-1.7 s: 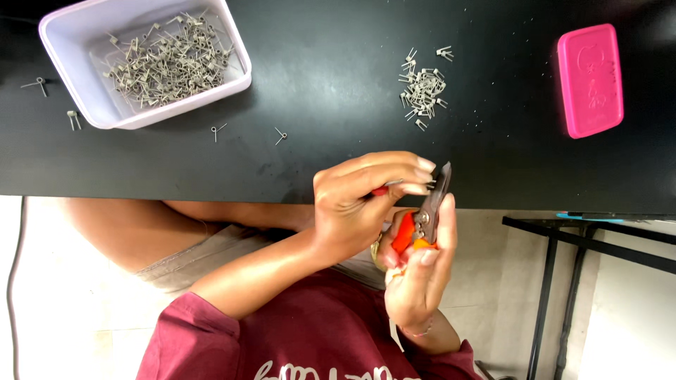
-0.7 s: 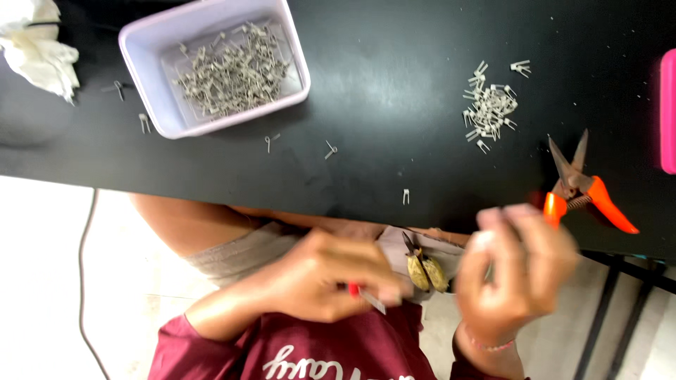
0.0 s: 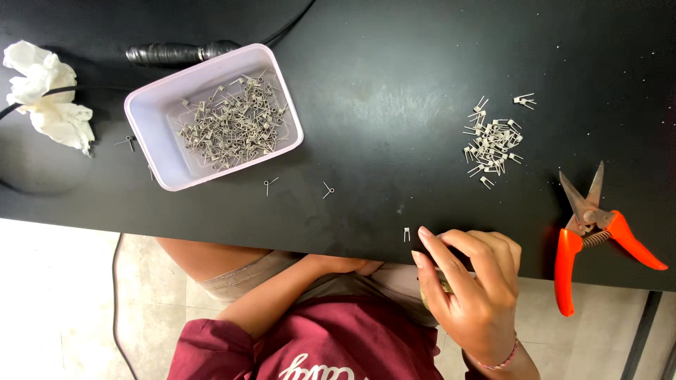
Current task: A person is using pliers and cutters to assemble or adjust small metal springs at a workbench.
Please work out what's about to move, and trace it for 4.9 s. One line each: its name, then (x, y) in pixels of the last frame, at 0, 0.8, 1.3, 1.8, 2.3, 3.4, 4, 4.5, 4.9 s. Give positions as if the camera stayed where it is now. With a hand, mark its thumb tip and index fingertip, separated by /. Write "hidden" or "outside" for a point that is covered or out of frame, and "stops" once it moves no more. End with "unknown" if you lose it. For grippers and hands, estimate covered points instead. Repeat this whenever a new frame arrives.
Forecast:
yellow-handled pliers: (430, 292) (430, 292) (430, 292) (430, 292) (430, 292) hidden (469, 352) (457, 342) (452, 340)
red and black screwdriver: hidden hidden (371, 252) (375, 248) (336, 309) (388, 309) (400, 306) (381, 301) (379, 298)
small metal spring: (407, 233) (420, 250) (537, 146) stops
small metal spring: (328, 190) (328, 190) (328, 190) (319, 192) (404, 299) (417, 312) (434, 307) (422, 300) (428, 287)
left hand: (388, 249)/(380, 246) (384, 250)/(381, 245) (383, 247)/(374, 248) (379, 253)/(393, 246) (342, 307)/(349, 300) (403, 315)/(412, 321) (422, 319)/(426, 312) (408, 311)/(415, 301) (403, 305)/(410, 302)
right hand: (423, 248)/(423, 234) (420, 243)/(427, 243) (493, 198)/(504, 179) (323, 192)/(323, 193) (400, 302)/(396, 289) (429, 293)/(432, 278) (486, 374)/(492, 337) (459, 353)/(481, 344) (448, 348)/(468, 347)

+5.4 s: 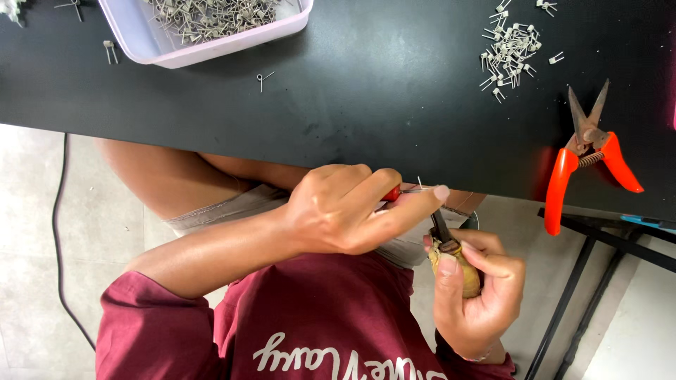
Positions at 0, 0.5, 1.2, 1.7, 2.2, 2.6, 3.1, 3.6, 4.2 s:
red and black screwdriver: (392, 194) (401, 211) (402, 212) (400, 214) (403, 193) (402, 200) (389, 195) (398, 222) (393, 223)
small metal spring: (424, 189) (435, 208) (436, 209) (442, 210) (443, 192) (443, 198) (436, 199) (438, 217) (437, 225)
left hand: (416, 172)/(463, 177) (421, 213)/(424, 212) (417, 211)/(426, 211) (417, 207)/(434, 214) (412, 180)/(437, 176) (429, 201)/(436, 181) (421, 195)/(433, 184) (408, 208)/(440, 219) (425, 243)/(437, 213)
right hand: (447, 258)/(470, 257) (460, 267)/(476, 252) (457, 266)/(472, 258) (447, 267)/(479, 261) (449, 258)/(471, 264) (446, 264)/(471, 269) (448, 270)/(474, 272) (453, 266)/(478, 264) (454, 280)/(479, 271)

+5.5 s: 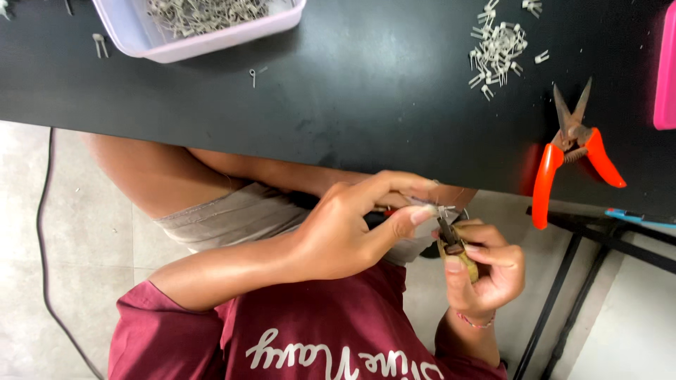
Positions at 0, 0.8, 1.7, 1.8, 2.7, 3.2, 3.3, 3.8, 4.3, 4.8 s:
yellow-handled pliers: (455, 251) (446, 252) (446, 255) (447, 262) (448, 269) (458, 275) (460, 279) (432, 300) (431, 290) (444, 292)
red and black screwdriver: (389, 212) (386, 212) (385, 208) (387, 209) (394, 215) (403, 247) (402, 258) (386, 279) (384, 268) (377, 261)
small metal spring: (441, 211) (429, 211) (431, 211) (433, 215) (434, 221) (429, 254) (429, 266) (394, 290) (391, 278) (397, 285)
left hand: (418, 211)/(435, 196) (406, 205)/(431, 204) (413, 207)/(426, 174) (420, 210)/(422, 202) (411, 211)/(424, 210) (417, 256)/(419, 244) (418, 273)/(421, 254) (388, 282)/(393, 283) (376, 266)/(387, 275) (386, 277)/(395, 282)
right hand: (452, 261)/(476, 256) (442, 256)/(463, 253) (442, 261)/(466, 258) (442, 264)/(465, 263) (453, 278)/(470, 272) (465, 283)/(476, 269) (469, 287)/(478, 271) (443, 310)/(450, 290) (428, 307)/(443, 289) (448, 308)/(457, 288)

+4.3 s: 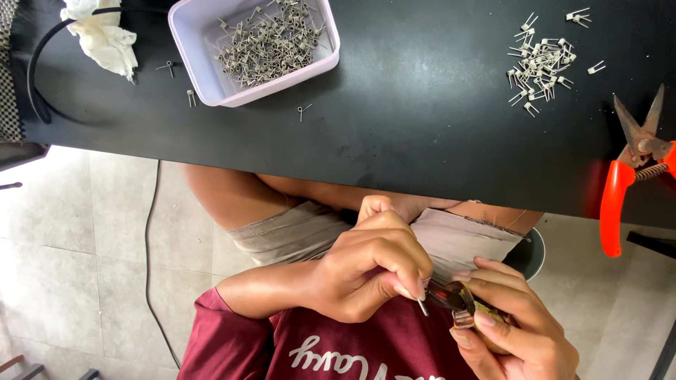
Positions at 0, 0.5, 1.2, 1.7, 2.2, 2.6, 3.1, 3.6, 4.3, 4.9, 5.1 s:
yellow-handled pliers: (470, 311) (482, 310) (468, 282) (453, 289) (450, 280) (449, 283) (455, 283) (456, 296) (454, 374) (467, 372) (464, 368)
red and black screwdriver: (409, 283) (406, 276) (389, 283) (388, 236) (397, 230) (392, 228) (395, 233) (393, 246) (402, 280) (399, 278) (405, 274)
small metal spring: (423, 294) (430, 302) (425, 312) (437, 288) (448, 267) (457, 250) hidden hidden hidden hidden hidden
left hand: (399, 280)/(413, 290) (413, 292)/(423, 298) (417, 309)/(420, 310) (426, 250)/(419, 258) (419, 230)/(419, 242) (426, 230)/(421, 237) (430, 235)/(428, 243) (429, 250)/(412, 260) (418, 335)/(431, 307) (415, 319)/(441, 308) (414, 305)/(441, 305)
right hand: (467, 329)/(482, 312) (490, 332)/(499, 312) (488, 299)/(505, 289) (473, 308)/(494, 301) (472, 304)/(503, 300) (469, 307)/(496, 301) (476, 308)/(502, 303) (490, 314)/(500, 301) (446, 350)/(489, 367) (457, 327)/(494, 358) (459, 317)/(494, 355)

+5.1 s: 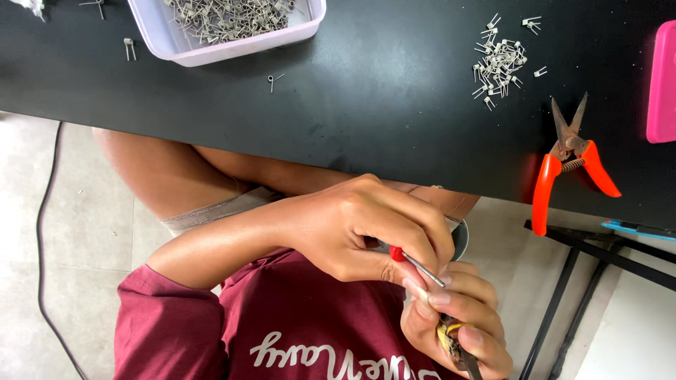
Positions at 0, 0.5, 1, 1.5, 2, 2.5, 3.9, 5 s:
orange-handled cutters: (569, 146) (569, 146) (569, 146) (569, 146) (569, 146) (569, 146) (488, 217) (486, 220)
yellow-handled pliers: (452, 340) (460, 325) (467, 307) (458, 298) (465, 295) (422, 235) (412, 239) (412, 239)
red and black screwdriver: (397, 253) (398, 252) (396, 240) (389, 241) (374, 259) (364, 246) (454, 170) (447, 178)
small metal spring: hidden hidden (424, 280) (418, 282) (420, 271) (422, 259) (517, 181) (516, 185)
left hand: (414, 282)/(428, 282) (413, 284)/(431, 291) (415, 280)/(438, 272) (411, 275)/(425, 272) (416, 266)/(426, 271) (421, 258)/(420, 254) (507, 168)/(506, 174) (502, 171)/(498, 183)
right hand: (429, 295)/(468, 325) (436, 313)/(461, 309) (434, 295)/(463, 289) (417, 292)/(448, 280) (472, 273)/(460, 271) (408, 227)/(419, 214) (482, 252)/(523, 213) (479, 254)/(510, 221)

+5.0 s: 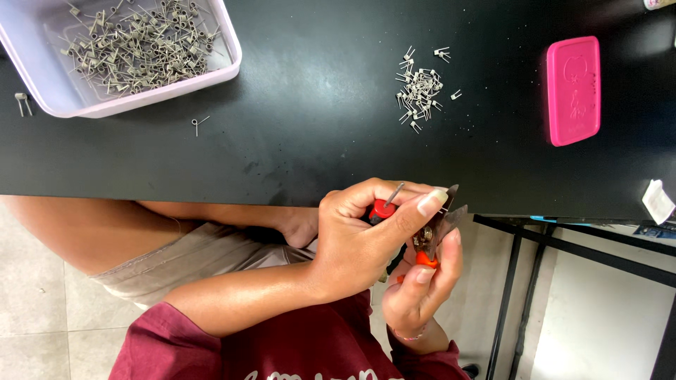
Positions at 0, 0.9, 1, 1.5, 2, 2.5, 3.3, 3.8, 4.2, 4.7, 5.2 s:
orange-handled cutters: (428, 236) (446, 228) (479, 223) (500, 149) stops
red and black screwdriver: (381, 210) (377, 202) (359, 200) (315, 184) (299, 279) (318, 278) (273, 263) (300, 251) (299, 261) stops
small metal spring: (443, 210) (436, 207) (423, 203) (366, 185) (323, 171) (323, 171) (334, 224) (342, 262) (340, 278) (337, 296) (335, 297)
left hand: (428, 200)/(426, 211) (418, 191)/(411, 208) (399, 188)/(398, 194) (289, 173)/(310, 175) (314, 271)/(328, 268) (330, 277)/(345, 273) (310, 246)/(321, 238) (333, 257)/(339, 257) (323, 281)/(335, 271) (321, 285)/(335, 284) (320, 288)/(329, 292)
right hand: (425, 271)/(448, 236) (449, 257)/(473, 214) (470, 257)/(508, 221) (470, 166)/(502, 142) (346, 200)/(333, 191) (338, 205)/(327, 181) (335, 193)/(332, 191) (349, 266)/(374, 260) (346, 280)/(369, 273) (344, 298)/(356, 284) (339, 301)/(357, 295)

